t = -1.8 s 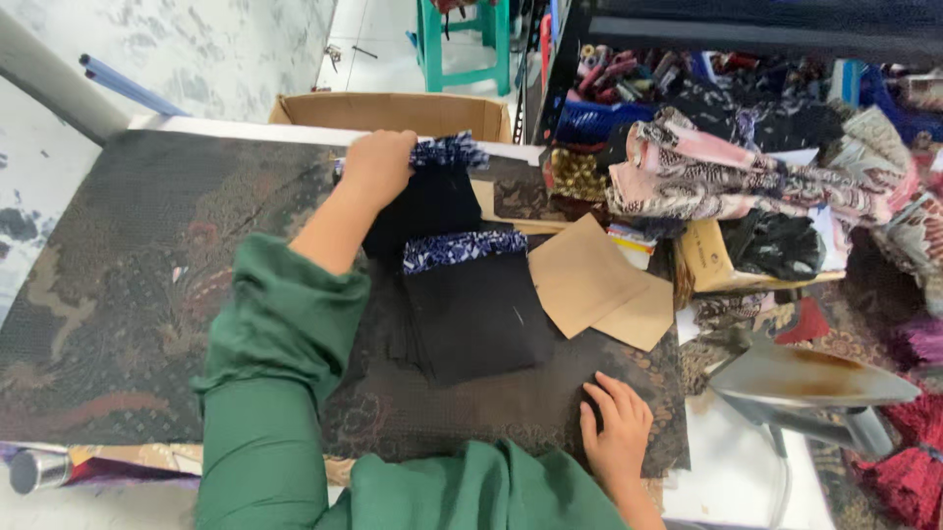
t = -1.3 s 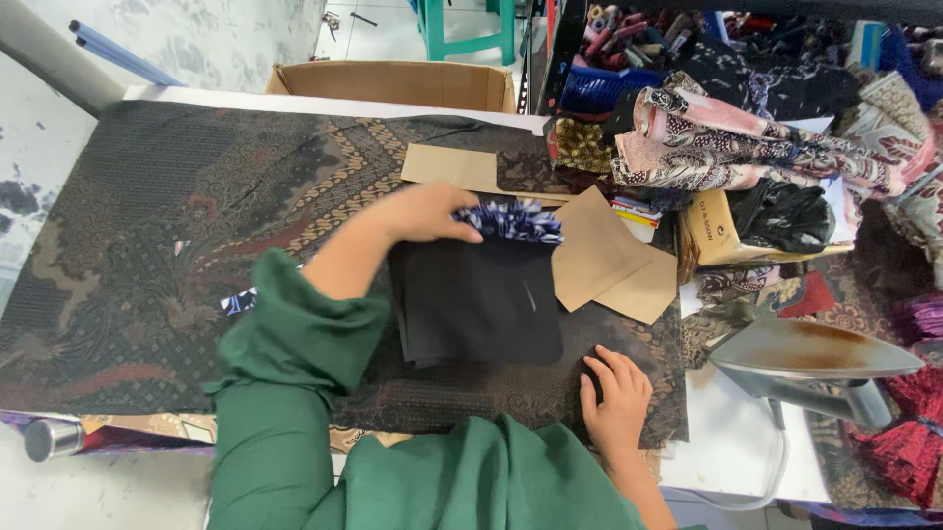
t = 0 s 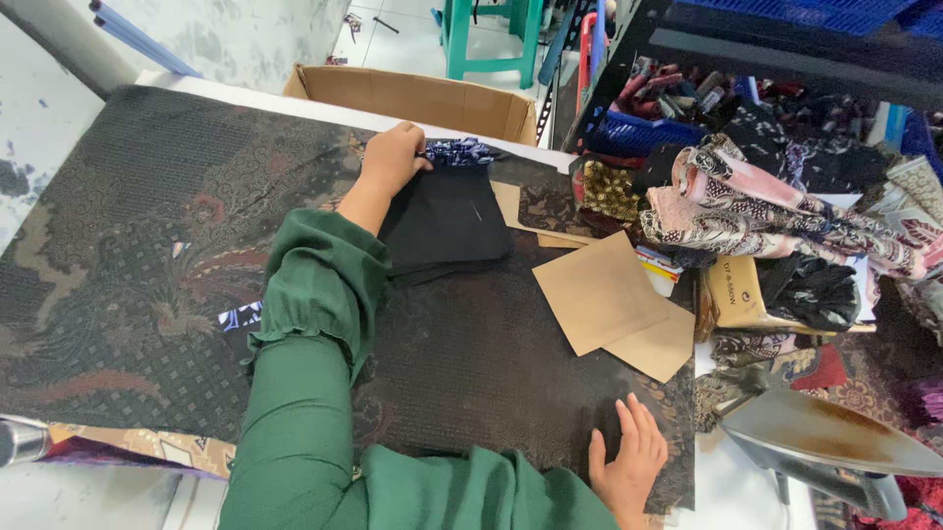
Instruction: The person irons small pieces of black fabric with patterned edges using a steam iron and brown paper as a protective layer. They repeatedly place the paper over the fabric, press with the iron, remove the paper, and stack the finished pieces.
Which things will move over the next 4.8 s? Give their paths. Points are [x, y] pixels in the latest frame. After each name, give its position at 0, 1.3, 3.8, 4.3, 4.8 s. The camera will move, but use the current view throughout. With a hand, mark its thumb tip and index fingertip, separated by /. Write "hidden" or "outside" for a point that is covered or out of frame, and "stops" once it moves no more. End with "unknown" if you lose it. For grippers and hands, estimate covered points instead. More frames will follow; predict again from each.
stack of black fabric pieces with patterned edges: [445, 206] [425, 195] stops
black fabric piece with patterned edge: hidden [505, 372] [497, 339] [510, 367] [495, 363]
steam iron: [828, 446] [755, 404] [798, 466] [800, 482] [800, 482]
square brown paper: [598, 291] [598, 291] [598, 291] [593, 298] [492, 371]
left hand: [429, 171]/[416, 150] [472, 316]/[468, 308] [446, 188]/[439, 179] [500, 364]/[496, 316] [456, 367]/[460, 341]
right hand: [598, 433]/[623, 405] [754, 409]/[787, 416] [724, 498]/[771, 501] [565, 348]/[578, 307] [529, 426]/[508, 402]

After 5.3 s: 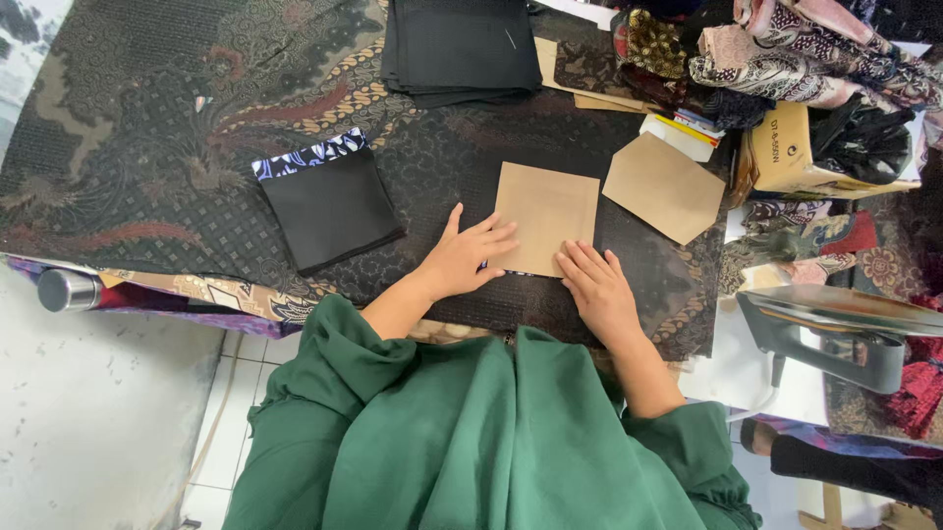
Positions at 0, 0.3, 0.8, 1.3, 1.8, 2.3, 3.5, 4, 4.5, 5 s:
steam iron: [837, 331] [837, 331] [837, 331] [837, 331] [837, 331] [837, 331] [837, 331] [837, 331] [847, 317] [626, 302]
brown paper with angled corners: [663, 187] [663, 187] [663, 187] [677, 174] stops
left hand: [499, 275]/[515, 244] [504, 269]/[515, 247] [514, 268]/[539, 236] [513, 264]/[537, 234] [538, 264]/[552, 225] [547, 269]/[564, 228] [551, 272]/[566, 233] [553, 279]/[588, 248] [543, 270]/[587, 248] [545, 270]/[582, 247]
right hand: [564, 278]/[560, 251] [568, 278]/[560, 253] [566, 278]/[558, 254] [636, 228]/[642, 200] [595, 177]/[601, 162] [608, 169]/[611, 171] [589, 271]/[594, 257] [555, 310]/[582, 270] [843, 345]/[909, 360] [625, 259]/[654, 247]

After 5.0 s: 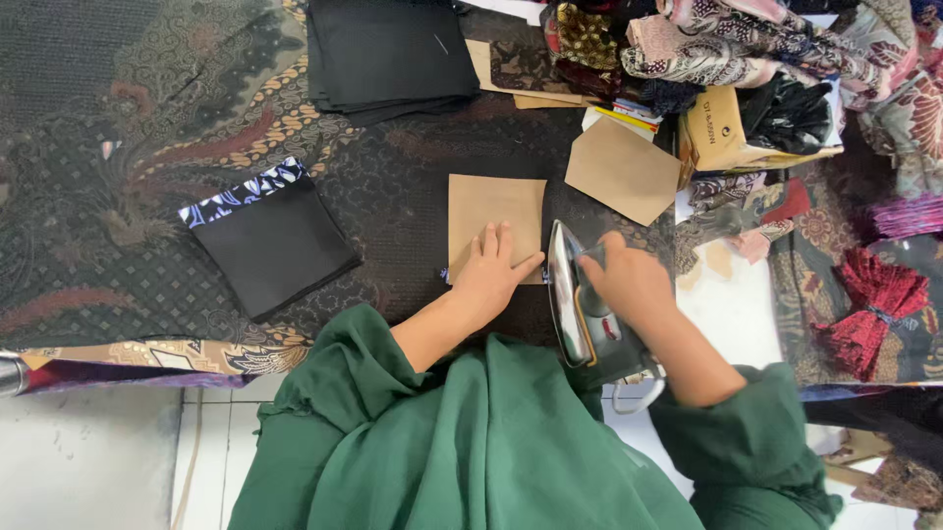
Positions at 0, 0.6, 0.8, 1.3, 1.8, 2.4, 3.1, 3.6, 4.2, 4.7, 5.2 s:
black fabric piece with patterned edge: [497, 222] [493, 228] [491, 225] [495, 225] [494, 226] [494, 226] [491, 237] [494, 240] [486, 243] [484, 238] [482, 236]
steam iron: [589, 302] [574, 251] [568, 248] [573, 266] [570, 267] [578, 276] [558, 232] [532, 210] [507, 203] [524, 212] [533, 218]
square brown paper: [497, 228] [494, 233] [491, 231] [496, 235] [496, 235] [495, 233] [492, 243] stops
left hand: [506, 280]/[539, 252] [508, 276]/[524, 248] [499, 266]/[508, 245] [542, 163]/[531, 153] [546, 176]/[523, 168] [532, 209]/[537, 190] [481, 201]/[487, 180] [442, 204]/[452, 192] [436, 263]/[429, 276] [427, 188]/[424, 196] [439, 189]/[439, 191]
right hand: [582, 261]/[609, 245] [559, 198]/[585, 193] [553, 192]/[580, 185] [559, 217]/[584, 206] [557, 219]/[583, 207] [568, 231]/[597, 223] [538, 188]/[560, 174] [485, 176]/[513, 168] [458, 182]/[483, 170] [471, 186]/[495, 177] [480, 198]/[506, 187]

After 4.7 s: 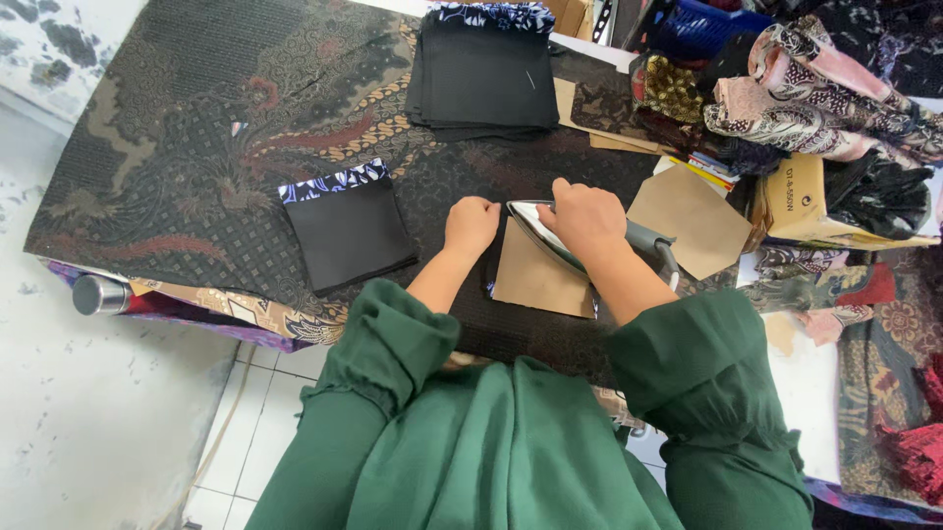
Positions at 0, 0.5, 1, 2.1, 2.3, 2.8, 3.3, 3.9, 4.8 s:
steam iron: [586, 241] [594, 248] [561, 183] [557, 197] [557, 197] [557, 197] [557, 197] [557, 197] [489, 225]
left hand: [498, 204]/[494, 211] [509, 206]/[509, 209] [543, 252]/[525, 240] [502, 296]/[501, 290] [510, 311]/[507, 294] [516, 329]/[523, 295] [533, 343]/[550, 305] [530, 330]/[579, 298] [526, 328]/[535, 316]
right hand: [540, 209]/[565, 204] [546, 221]/[573, 215] [514, 169]/[543, 155] [543, 322]/[525, 288] [557, 331]/[561, 296] [588, 337]/[592, 305] [584, 354]/[581, 320] [567, 283]/[574, 251] [472, 265]/[478, 233]

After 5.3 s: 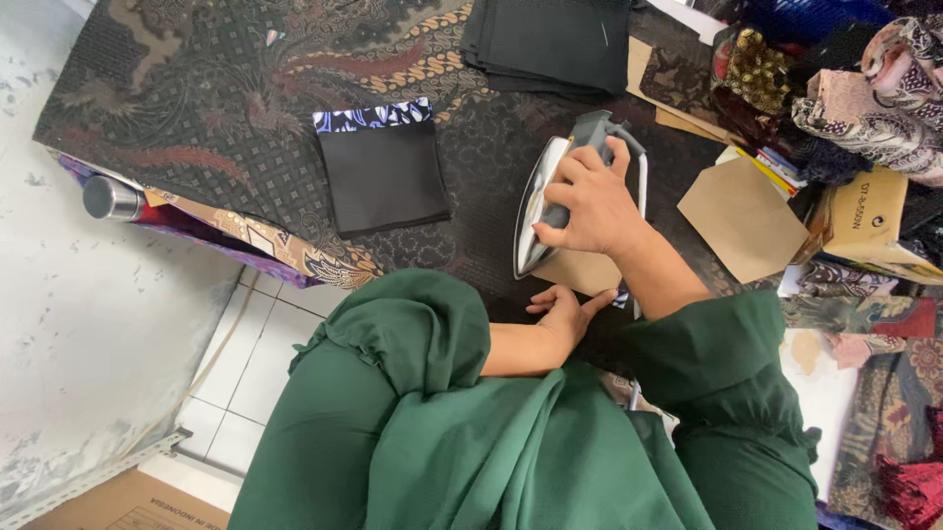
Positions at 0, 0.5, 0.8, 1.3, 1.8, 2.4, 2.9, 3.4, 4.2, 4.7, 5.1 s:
black fabric piece with patterned edge: [579, 250] [580, 256] [582, 258] [593, 253] [598, 256] [588, 260] [581, 258] [586, 256] [583, 261] [575, 253] [582, 236]
steam iron: [566, 194] [572, 192] [577, 194] [684, 233] [911, 402] [884, 408] stops
square brown paper: [582, 262] [582, 262] [582, 262] [582, 262] [582, 262] [582, 262] [582, 262] [582, 262] [582, 262] [577, 259] [562, 295]
brown paper with angled corners: [741, 218] [741, 218] [741, 218] [741, 218] [741, 218] [747, 208] [589, 179] [580, 209] [609, 314] [743, 277] [743, 277]
left hand: [552, 319]/[562, 300] [519, 318]/[518, 305] [509, 301]/[521, 273] [507, 305]/[520, 278] [509, 300]/[524, 281] [505, 306]/[517, 285] [505, 308]/[517, 284] [507, 303]/[520, 280] [511, 301]/[523, 283] [546, 228]/[561, 191] [554, 227]/[563, 185]
right hand: [537, 235]/[550, 207] [548, 229]/[565, 207] [551, 230]/[570, 208] [716, 248]/[723, 249] outside [727, 237]/[734, 194] [572, 216]/[553, 184] [568, 239]/[546, 212] [608, 356]/[591, 314] [566, 311]/[575, 274] [547, 352]/[540, 319]

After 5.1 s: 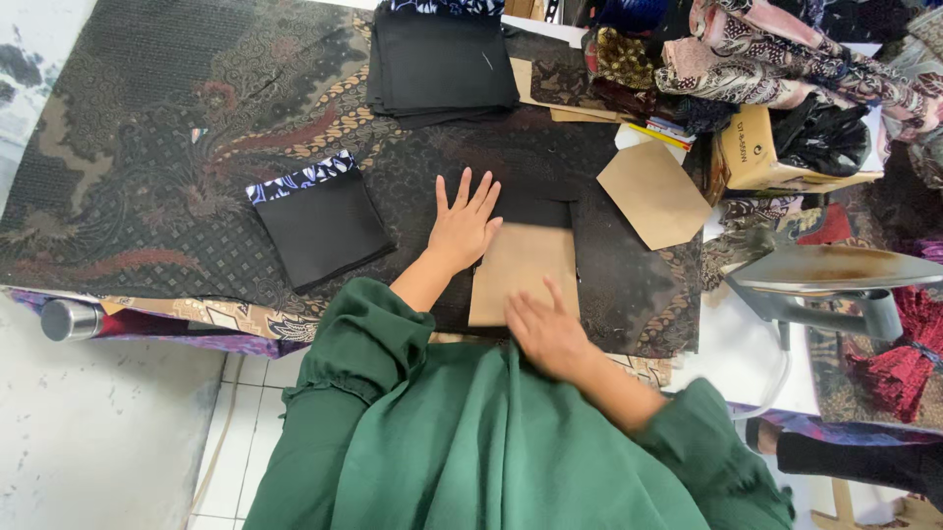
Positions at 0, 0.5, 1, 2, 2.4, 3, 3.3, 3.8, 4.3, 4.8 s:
black fabric piece with patterned edge: [526, 221] [534, 240] [524, 238] [384, 213] [335, 207] [342, 213] [335, 212] [327, 217] [290, 223] [290, 223]
square brown paper: [523, 275] [664, 186] [636, 172] stops
left hand: [499, 220]/[496, 182] [472, 264]/[472, 256] [472, 282]/[482, 268] [284, 241]/[277, 231] [242, 196]/[199, 165] [259, 198]/[234, 176] [263, 197]/[243, 181] [325, 153]/[325, 136] [461, 125]/[464, 105] [471, 89]/[462, 90]
right hand: [522, 328]/[508, 300] [634, 247]/[630, 229] [582, 293]/[570, 275] [410, 180]/[403, 170] [343, 152]/[335, 136] [354, 169]/[335, 143] [368, 207]/[342, 187] [368, 288]/[346, 243] [569, 272]/[588, 236] [591, 271]/[610, 241]

